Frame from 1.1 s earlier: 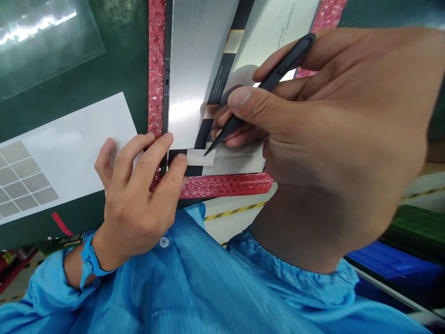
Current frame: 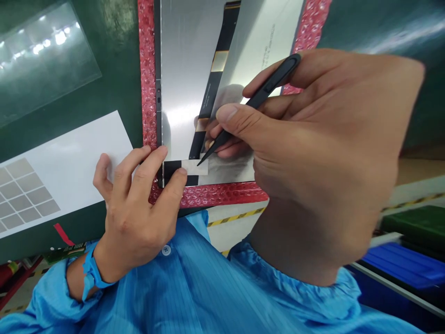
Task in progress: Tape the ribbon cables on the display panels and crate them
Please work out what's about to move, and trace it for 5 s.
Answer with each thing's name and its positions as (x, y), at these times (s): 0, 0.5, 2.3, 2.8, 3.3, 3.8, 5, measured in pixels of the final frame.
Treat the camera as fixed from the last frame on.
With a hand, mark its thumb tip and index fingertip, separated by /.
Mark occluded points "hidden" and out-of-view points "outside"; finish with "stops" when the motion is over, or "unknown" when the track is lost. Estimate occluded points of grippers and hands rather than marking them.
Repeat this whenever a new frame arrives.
black tweezers: (252, 106) (254, 104) (276, 160) (193, 166) (64, 177) outside outside
display panel on pink bubble wrap: (214, 79) (214, 79) (203, 136) outside outside outside outside
grey tape piece: (195, 167) (192, 166) (194, 184) outside outside outside outside
left hand: (172, 187)/(184, 177) (176, 190)/(182, 163) (203, 128)/(198, 132) outside outside outside (9, 151)/(1, 129)
right hand: (202, 108)/(235, 107) (206, 109)/(238, 103) (298, 110)/(303, 143) unknown

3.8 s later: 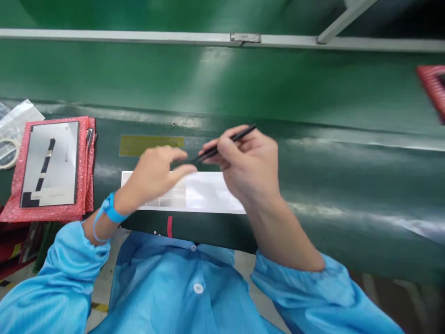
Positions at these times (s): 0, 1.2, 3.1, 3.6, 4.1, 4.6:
black tweezers: (224, 146) (206, 123) (435, 130) outside (435, 179) (384, 188)
display panel on pink bubble wrap: (435, 88) (435, 88) hidden (367, 77) (291, 169) (309, 167)
yellow tape piece: hidden (181, 141) (400, 127) outside (374, 184) (338, 198)
left hand: (189, 166)/(186, 163) (176, 153)/(179, 143) unknown
right hand: (213, 137)/(218, 142) (193, 116)/(202, 122) outside/(422, 123) outside outside/(441, 172) (395, 179)/(377, 186)

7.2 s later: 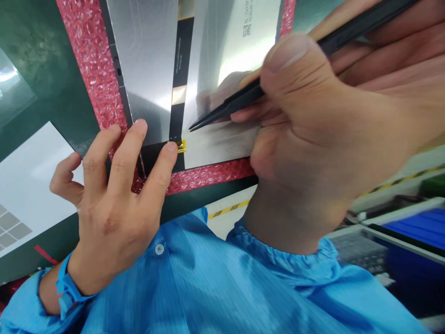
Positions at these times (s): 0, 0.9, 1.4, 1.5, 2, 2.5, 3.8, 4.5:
black tweezers: (306, 61) (315, 62) hidden hidden outside outside (269, 57) (227, 73)
yellow tape piece: (181, 147) (166, 153) (166, 165) (166, 165) (166, 165) (166, 165) (166, 165) hidden
grey tape piece: hidden hidden hidden hidden (56, 229) (56, 229) (202, 137) (183, 159)
left hand: (158, 180)/(177, 154) (162, 184)/(164, 154) (120, 290)/(119, 257) (85, 311)/(98, 296) (56, 238)/(30, 220) (58, 240)/(33, 219) (133, 186)/(135, 163) (142, 180)/(150, 158)

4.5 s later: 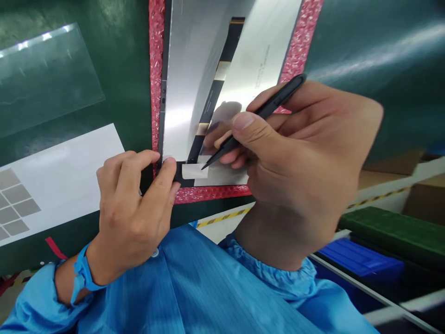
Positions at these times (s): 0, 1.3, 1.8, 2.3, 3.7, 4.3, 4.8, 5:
black tweezers: (256, 119) (257, 119) (258, 119) (259, 118) (260, 117) (268, 116) (313, 121) (306, 123)
grey tape piece: (195, 172) (194, 169) (195, 169) (195, 169) (195, 169) (187, 169) (166, 166) outside
left hand: (168, 184)/(183, 166) (169, 185)/(184, 170) (173, 187)/(184, 174) (171, 187)/(184, 175) (171, 184)/(187, 165) (170, 186)/(188, 170) (188, 193)/(197, 163) (175, 194)/(172, 164)
right hand: (224, 115)/(229, 118) (221, 110)/(234, 123) (225, 110)/(238, 124) (226, 113)/(236, 123) (226, 110)/(234, 118) (235, 113)/(254, 114) (288, 107)/(307, 122) (295, 98)/(305, 119)

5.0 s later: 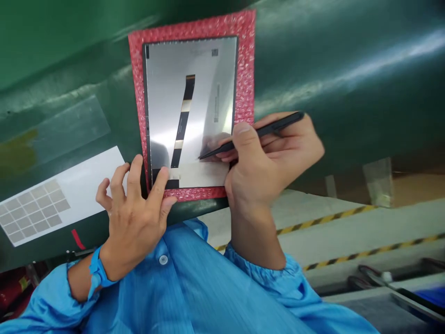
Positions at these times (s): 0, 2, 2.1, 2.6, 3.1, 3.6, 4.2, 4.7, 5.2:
black tweezers: (252, 136) hidden (103, 181) (44, 242) (23, 129) (34, 128) (37, 114) (211, 58) outside
display panel on pink bubble wrap: (191, 109) outside outside outside outside outside outside hidden hidden
yellow tape piece: hidden hidden hidden hidden (48, 153) (53, 154) (55, 143) (167, 95) (331, 4)
left hand: (168, 195)/(165, 172) outside outside (72, 227)/(78, 229) (55, 171)/(49, 156) (60, 172)/(52, 156) (56, 172)/(48, 156) (6, 169)/(15, 158) outside

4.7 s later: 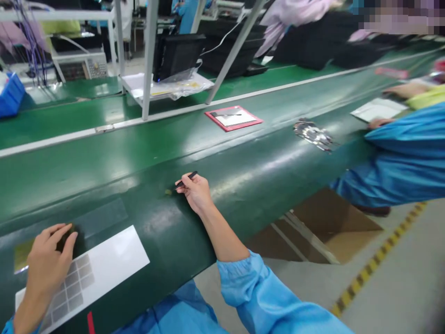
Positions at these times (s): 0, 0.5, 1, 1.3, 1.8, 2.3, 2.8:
black tweezers: (185, 181) (249, 169) (246, 165) (246, 164) (257, 175) (258, 193) (219, 176)
display panel on pink bubble wrap: (234, 117) (234, 117) (230, 106) (225, 107) (214, 139) (213, 215) (185, 209)
yellow tape piece: (168, 192) (222, 167) (216, 164) (216, 162) (239, 163) (240, 182) (198, 169)
left hand: (75, 232)/(74, 226) (194, 132)/(191, 135) (219, 129)/(220, 124) (214, 128)/(214, 122) (212, 160)/(210, 157) (201, 231)/(193, 219) (178, 260)/(172, 232)
right hand: (179, 172)/(184, 178) (252, 158)/(246, 170) (249, 156)/(243, 165) (249, 156)/(242, 165) (266, 167)/(260, 168) (264, 183)/(258, 183) (223, 168)/(220, 174)

